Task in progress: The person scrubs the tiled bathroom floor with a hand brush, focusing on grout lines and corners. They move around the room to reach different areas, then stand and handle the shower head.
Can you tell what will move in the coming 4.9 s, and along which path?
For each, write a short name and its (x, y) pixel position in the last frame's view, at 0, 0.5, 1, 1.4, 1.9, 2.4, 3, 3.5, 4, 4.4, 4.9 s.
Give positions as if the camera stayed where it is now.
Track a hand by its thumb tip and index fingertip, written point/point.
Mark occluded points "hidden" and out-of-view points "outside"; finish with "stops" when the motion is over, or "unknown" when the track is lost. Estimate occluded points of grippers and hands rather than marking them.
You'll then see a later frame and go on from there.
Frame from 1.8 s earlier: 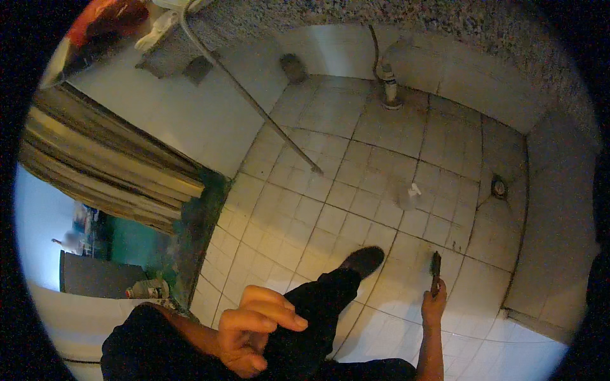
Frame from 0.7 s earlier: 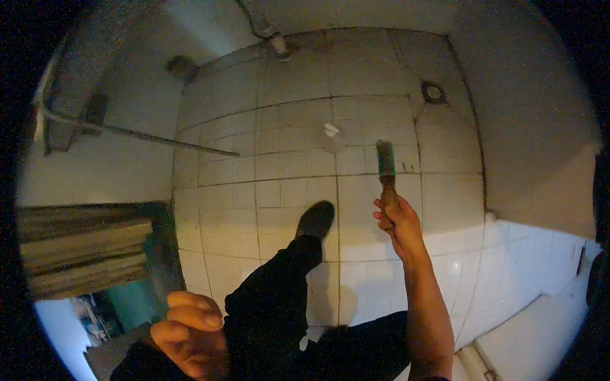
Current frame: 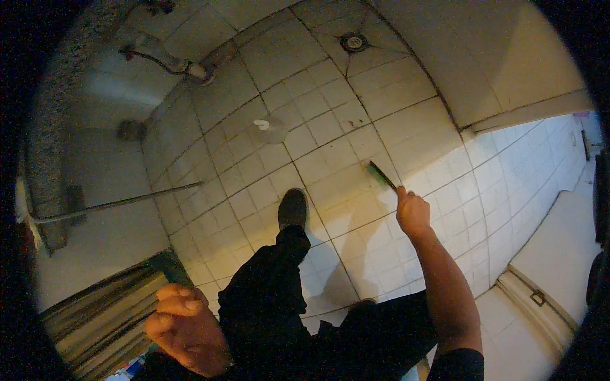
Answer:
green-bristled hand brush with wooden handle: (387, 181) (379, 169) (392, 176) (392, 174) (383, 164) (376, 174) (350, 196) (371, 206) (363, 220) stops
left hand: (172, 353)/(160, 315) (180, 366)/(160, 327) outside/(165, 336) (175, 359)/(155, 331) (172, 349)/(169, 336) (189, 354)/(165, 321) (153, 339)/(144, 295) (312, 309)/(301, 259) (229, 374)/(219, 356) outside outside
right hand: (401, 196)/(400, 189) (391, 190)/(389, 182) (403, 191)/(405, 185) (404, 189)/(406, 184) (387, 185)/(387, 187) (387, 195)/(394, 193) (341, 227)/(352, 217) (354, 246)/(362, 238) outside outside outside

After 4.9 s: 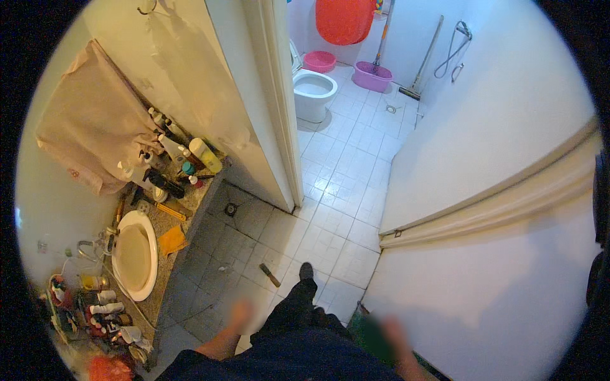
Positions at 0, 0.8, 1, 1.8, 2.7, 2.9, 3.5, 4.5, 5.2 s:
left hand: (252, 305)/(249, 303) (312, 206)/(306, 205) (328, 172)/(321, 172) (359, 87)/(358, 89) (462, 19)/(461, 17) (463, 21)/(465, 22) (470, 25)/(471, 26) (471, 31)/(470, 32) (474, 35)/(472, 36)
right hand: (384, 325)/(386, 318) (401, 237)/(401, 235) (410, 187)/(409, 189) (418, 135)/(418, 139) (421, 122)/(419, 127) (396, 116)/(392, 120) (371, 105)/(369, 110) (367, 105)/(363, 110) (355, 105)/(354, 107)

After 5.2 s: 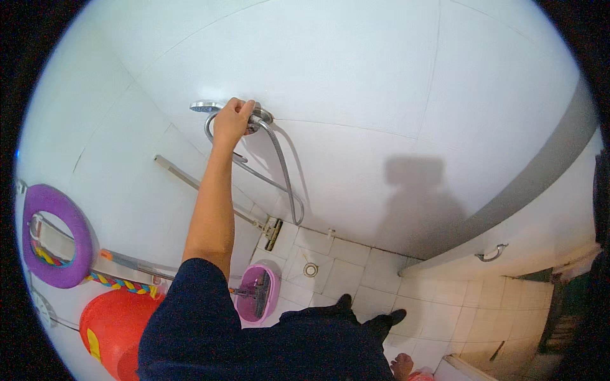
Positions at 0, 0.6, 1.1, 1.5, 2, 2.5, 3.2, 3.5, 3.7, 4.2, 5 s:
chrome shower head with hose: (210, 107) (373, 197) (439, 316) (439, 351) (441, 341) (440, 340) (452, 330) (456, 327) (456, 324) (461, 316) (457, 305)
left hand: (251, 104)/(246, 112) (346, 257)/(347, 251) (376, 311)/(396, 298) (216, 172)/(226, 167) (202, 155)/(208, 162) (209, 164)/(222, 166) (403, 303)/(409, 293) (423, 317)/(439, 306) (424, 320)/(437, 309) (439, 318)/(444, 312) (438, 315)/(451, 302)
right hand: (402, 354)/(400, 354) (414, 328)/(418, 322) (419, 315)/(419, 314) (429, 340)/(430, 344) (427, 330)/(429, 335) (428, 328)/(427, 332) (434, 317)/(434, 322) (440, 316)/(439, 321) (442, 316)/(442, 321) (447, 311)/(445, 315) (460, 316)/(459, 312)

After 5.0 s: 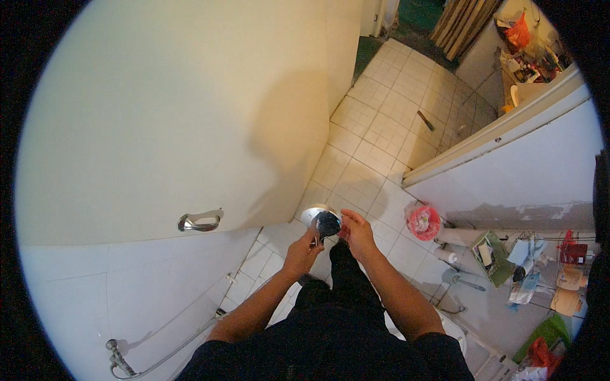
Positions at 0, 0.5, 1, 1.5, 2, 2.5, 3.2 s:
chrome shower head with hose: (322, 222) (324, 241) (322, 234) (310, 228) stops
left hand: (322, 247)/(317, 226) (321, 258)/(315, 249) (319, 256)/(315, 238) (312, 250)/(305, 226) (312, 250)/(309, 232) (311, 249)/(309, 234) (312, 257)/(309, 240)
right hand: (343, 217)/(340, 213) (348, 183)/(338, 183) (347, 221)/(334, 225) (313, 248)/(313, 242) (313, 248)/(313, 243) (311, 246)/(314, 244) (310, 251)/(313, 248)

